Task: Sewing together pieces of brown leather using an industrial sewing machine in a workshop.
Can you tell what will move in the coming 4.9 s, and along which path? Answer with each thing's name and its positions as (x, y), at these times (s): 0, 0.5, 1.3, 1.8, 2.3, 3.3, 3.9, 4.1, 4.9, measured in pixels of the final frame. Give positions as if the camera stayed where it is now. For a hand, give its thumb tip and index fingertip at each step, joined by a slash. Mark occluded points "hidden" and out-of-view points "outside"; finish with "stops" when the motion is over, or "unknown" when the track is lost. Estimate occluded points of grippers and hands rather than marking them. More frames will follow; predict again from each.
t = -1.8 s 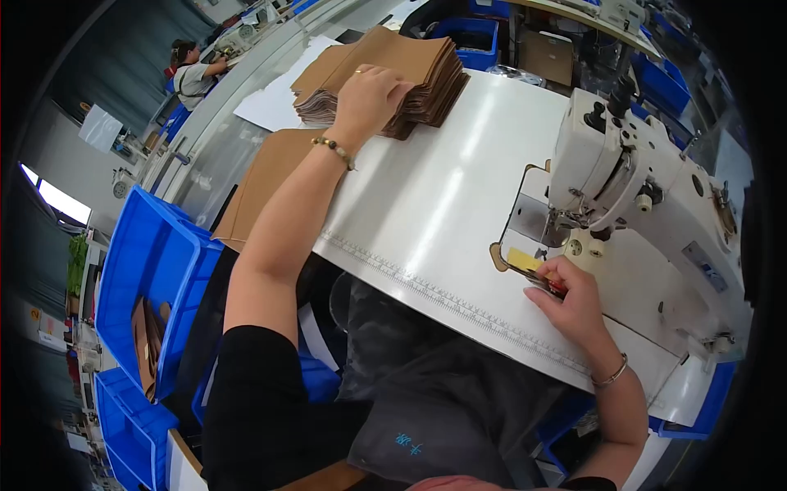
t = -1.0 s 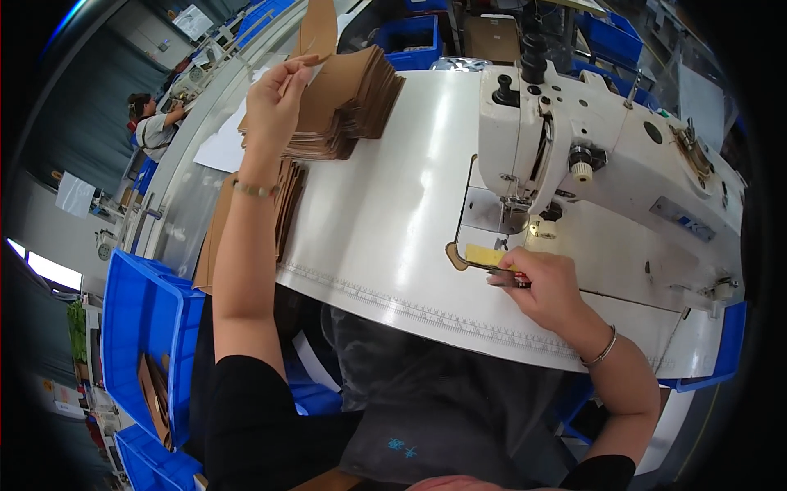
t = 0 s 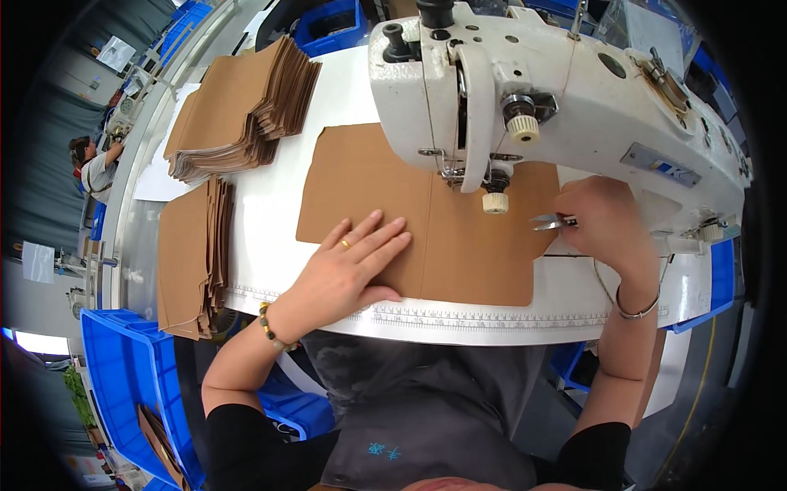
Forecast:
brown leather panel: (428, 215) (448, 205) (451, 201) (450, 199) (448, 199) (443, 185) (435, 187) stops
red-handled thread snips: (556, 222) (481, 211) (482, 204) (474, 239) (477, 247) (490, 243) hidden hidden hidden
left hand: (395, 300)/(406, 234) (435, 259)/(444, 223) (437, 210)/(435, 205) (442, 210)/(441, 204) (415, 195)/(418, 185) (453, 266)/(444, 194) (457, 261)/(445, 189) (453, 264)/(442, 191) (458, 262)/(448, 187)
right hand: (565, 225)/(571, 221) (500, 202)/(505, 205) (495, 192)/(496, 186) (479, 225)/(467, 212) (479, 231)/(469, 211) (486, 222)/(477, 200) unknown

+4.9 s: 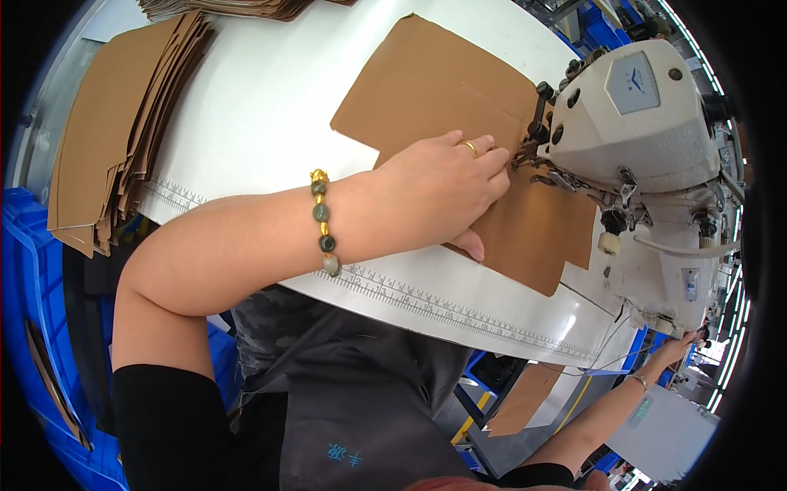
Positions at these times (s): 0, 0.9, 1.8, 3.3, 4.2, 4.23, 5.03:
brown leather panel: (487, 157) (485, 157) (489, 161) (475, 147) (399, 229) stops
red-handled thread snips: hidden hidden (527, 261) (490, 231) (474, 250) (469, 253) (433, 267)
right hand: (694, 332)/(683, 324) (687, 329)/(685, 325) (537, 238)/(532, 209) (500, 235)/(498, 198) (476, 265)/(491, 246) (473, 267)/(487, 248) (440, 283)/(455, 271)

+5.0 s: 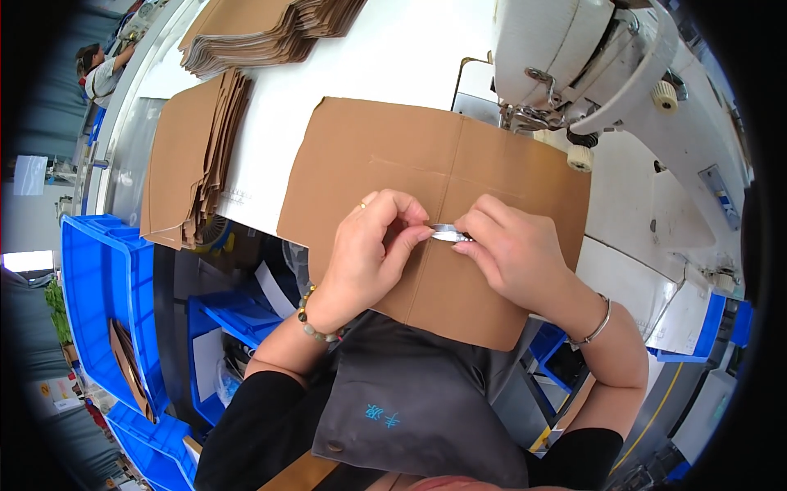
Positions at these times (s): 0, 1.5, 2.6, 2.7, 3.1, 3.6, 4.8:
brown leather panel: (440, 211) (441, 204) (432, 204) (432, 204) (345, 164) (179, 155) (184, 157)
brown leather panel: (240, 15) (240, 15) (240, 15) (240, 15) (240, 15) (240, 15) outside
red-handled thread snips: (451, 233) (614, 186) (645, 249) (640, 247) (647, 271) (642, 274) hidden
left hand: (419, 229)/(413, 221) (348, 288)/(339, 286) (257, 258)/(273, 255) (276, 239)/(306, 244) (246, 190)/(256, 215) (124, 185)/(117, 189) outside
right hand: (462, 249)/(471, 234) (586, 185)/(586, 179) (622, 237)/(619, 239) (620, 241)/(619, 243) (627, 257)/(628, 266) (625, 257)/(625, 263) (616, 266)/(618, 271)

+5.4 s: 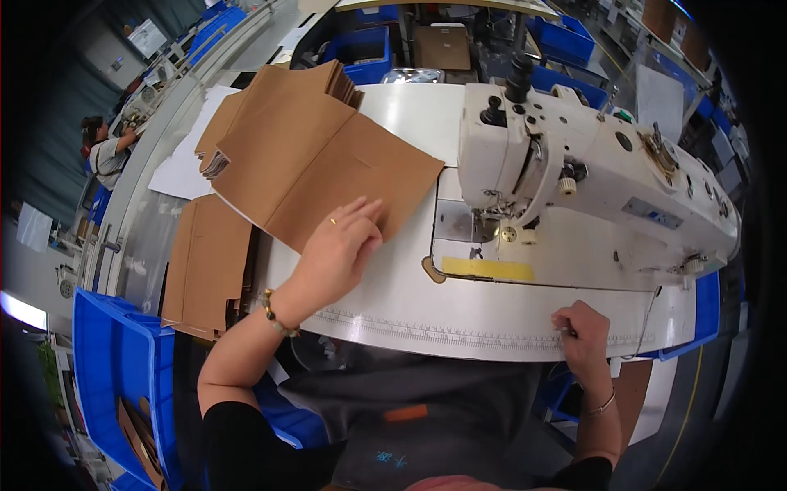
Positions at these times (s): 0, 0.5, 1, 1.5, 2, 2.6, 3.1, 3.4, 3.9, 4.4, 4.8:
brown leather panel: (317, 157) (384, 226) (467, 239) (472, 235) (473, 234) (471, 234) (459, 223) (453, 224) (448, 223) (442, 228) (439, 228)
red-handled thread snips: (568, 328) (465, 310) (583, 272) (491, 251) (485, 265) (480, 288) (533, 302) hidden hidden hidden hidden
left hand: (370, 236)/(370, 232) (402, 303)/(407, 289) (451, 318)/(465, 269) (452, 287)/(466, 259) (454, 246)/(470, 232) (455, 270)/(463, 240) (465, 294)/(467, 235) (472, 289)/(477, 232) (474, 290)/(475, 234) stops
right hand: (561, 315)/(565, 313) (479, 290)/(471, 277) (590, 261)/(580, 247) (498, 238)/(499, 231) (491, 252)/(487, 244) (491, 273)/(489, 249) (531, 277)/(531, 251) unknown

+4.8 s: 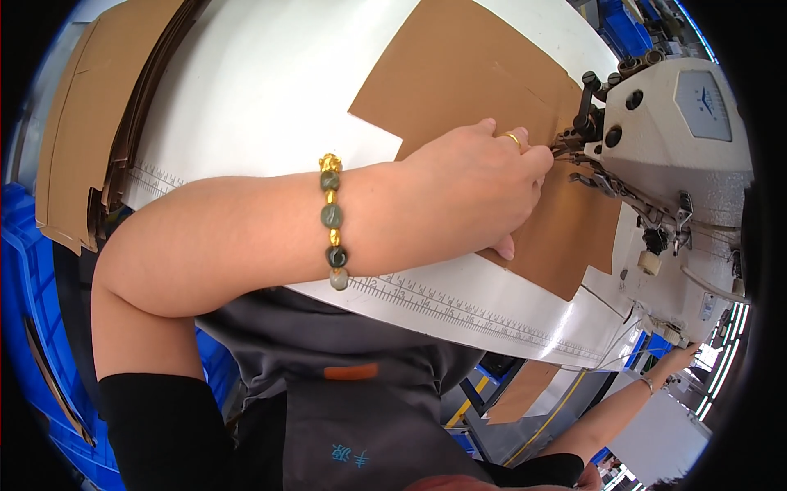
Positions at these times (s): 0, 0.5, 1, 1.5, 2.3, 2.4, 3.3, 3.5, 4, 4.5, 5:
brown leather panel: (516, 147) (516, 147) (526, 156) (525, 161) (530, 152) (530, 151) (523, 157) (465, 195) (428, 244) stops
red-handled thread snips: hidden hidden hidden (510, 241) (510, 233) (510, 233) (551, 239) (528, 235) (480, 260) (441, 259) (434, 264)
left hand: (496, 246)/(524, 173) (495, 243)/(522, 171) (489, 238)/(527, 169) (481, 242)/(521, 167) (494, 228)/(523, 154) (494, 228)/(522, 154) (464, 225)/(507, 155) (393, 286)/(434, 204) (381, 262)/(381, 237) (390, 236)/(384, 236) (385, 240)/(381, 233)
right hand: (689, 343)/(701, 337) (691, 341)/(688, 335) (636, 302)/(644, 286) (526, 235)/(520, 189) (524, 229)/(517, 184) (524, 229)/(517, 184) (548, 234)/(551, 226) (528, 253)/(535, 232) (484, 281)/(491, 256) (444, 276)/(463, 261) (447, 275)/(463, 270)

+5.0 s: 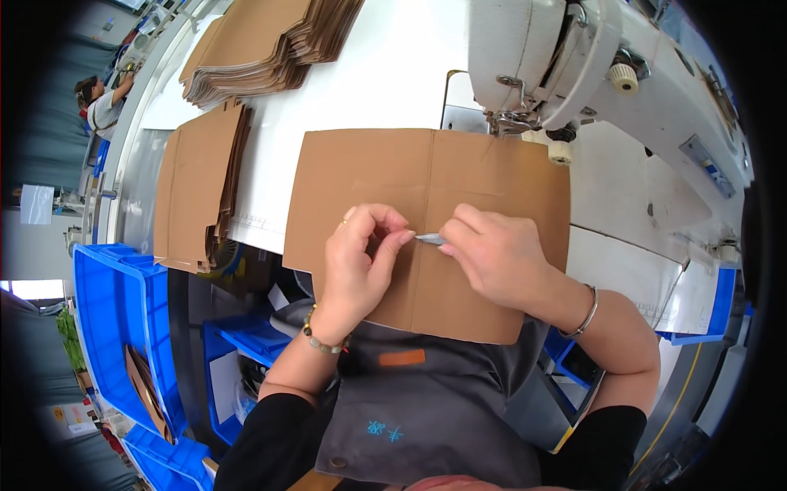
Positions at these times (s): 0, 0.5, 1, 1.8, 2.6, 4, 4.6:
brown leather panel: (427, 227) (393, 231) (391, 228) (155, 185) (168, 200) (168, 188) (168, 188)
red-handled thread snips: (433, 239) (479, 195) (479, 190) (473, 183) (471, 204) (461, 208) (462, 205)
left hand: (397, 232)/(389, 226) (271, 265)/(260, 266) (280, 255)/(282, 262) (92, 218)/(102, 213) (243, 114)/(233, 109) (301, 18)/(295, 23) (301, 19)/(300, 21)
right hand: (447, 247)/(459, 240) (479, 198)/(485, 192) (478, 196)/(485, 190) (471, 193)/(475, 184) (454, 214)/(473, 204) (443, 219)/(465, 219) (445, 218)/(466, 217)

